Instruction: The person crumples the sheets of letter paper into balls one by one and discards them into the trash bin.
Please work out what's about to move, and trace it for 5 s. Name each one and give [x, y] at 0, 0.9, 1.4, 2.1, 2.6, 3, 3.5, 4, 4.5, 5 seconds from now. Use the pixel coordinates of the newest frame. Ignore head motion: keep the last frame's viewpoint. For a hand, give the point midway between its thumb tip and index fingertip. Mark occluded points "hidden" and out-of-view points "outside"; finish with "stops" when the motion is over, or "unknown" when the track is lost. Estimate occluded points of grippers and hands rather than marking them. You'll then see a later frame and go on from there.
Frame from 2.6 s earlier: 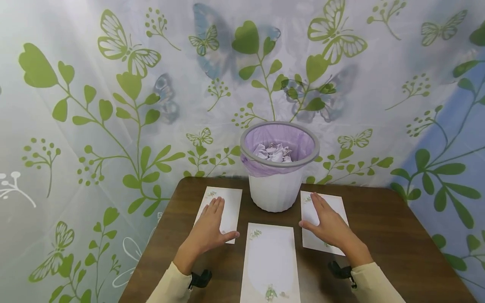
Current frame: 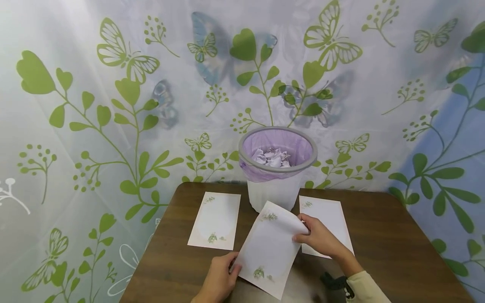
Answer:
white letter paper with green floral print: [271, 248] [267, 222] [266, 227] [263, 225] [267, 228] [271, 236] [278, 253] [277, 247] [272, 234] [272, 236]
left hand: [246, 262] [238, 236] [253, 236] [257, 228] [257, 224] [257, 226] [265, 231] [271, 241] [265, 228] [265, 226]
right hand: [297, 235] [307, 214] [289, 226] [266, 243] [285, 223] [287, 227] [289, 232] [287, 220] [284, 226] [282, 228]

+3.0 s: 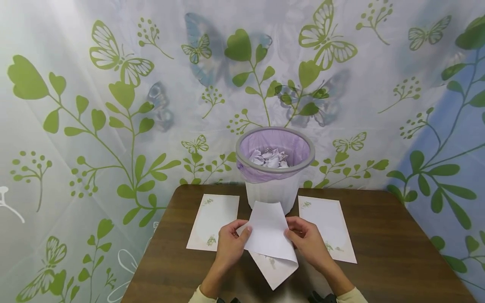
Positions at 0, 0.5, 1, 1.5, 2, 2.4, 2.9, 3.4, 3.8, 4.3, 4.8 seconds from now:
white letter paper with green floral print: [270, 237] [277, 254] [276, 249] [270, 236] [270, 237] [280, 239] [274, 232] [272, 244] [275, 242] [271, 230] [268, 238]
left hand: [256, 228] [264, 233] [270, 242] [264, 229] [263, 227] [271, 235] [268, 232] [268, 233] [272, 236] [268, 228] [269, 233]
right hand: [286, 228] [288, 233] [285, 221] [283, 227] [281, 229] [287, 221] [279, 225] [277, 233] [278, 231] [284, 227] [276, 234]

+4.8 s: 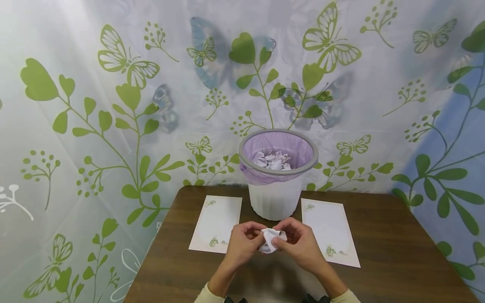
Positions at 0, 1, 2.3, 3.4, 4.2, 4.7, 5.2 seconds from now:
white letter paper with green floral print: [270, 239] [265, 223] [269, 234] [265, 229] [270, 225] [265, 222] [257, 222]
left hand: [271, 234] [263, 221] [270, 232] [266, 232] [272, 229] [267, 225] [257, 215]
right hand: [278, 236] [275, 219] [272, 232] [269, 231] [279, 222] [274, 221] [269, 224]

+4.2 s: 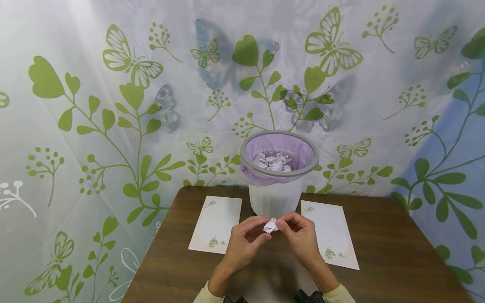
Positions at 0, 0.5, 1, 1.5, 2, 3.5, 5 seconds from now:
white letter paper with green floral print: [271, 226] [266, 223] [258, 222] [265, 223] stops
left hand: [273, 229] [268, 225] [258, 216] [266, 222] [266, 225] [265, 226] [266, 222]
right hand: [280, 223] [275, 221] [270, 225] [268, 225] [269, 229] [265, 231] [264, 228]

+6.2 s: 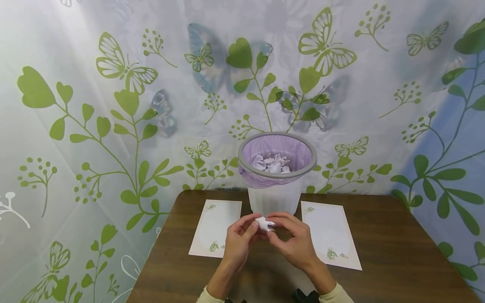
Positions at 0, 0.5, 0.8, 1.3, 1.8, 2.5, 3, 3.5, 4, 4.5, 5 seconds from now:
white letter paper with green floral print: [264, 225] [268, 222] [268, 225] [268, 225] [270, 225] [263, 226] [269, 227] [267, 229] [265, 236] stops
left hand: [264, 220] [268, 225] [269, 228] [271, 227] [270, 225] [268, 225] [271, 229] [270, 228] [265, 232] stops

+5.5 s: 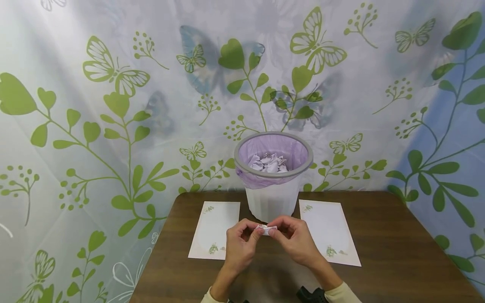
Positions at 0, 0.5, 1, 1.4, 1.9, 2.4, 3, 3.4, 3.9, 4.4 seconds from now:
white letter paper with green floral print: [266, 230] [266, 227] [269, 217] [270, 199] [270, 184] [270, 167] [274, 154] [275, 150] hidden hidden
left hand: [266, 231] [267, 227] [269, 217] [269, 201] [269, 187] [269, 171] [272, 156] [272, 150] [268, 151] [252, 162]
right hand: [272, 231] [272, 228] [277, 217] [278, 203] [280, 188] [282, 170] [285, 155] [285, 150] [285, 151] [281, 163]

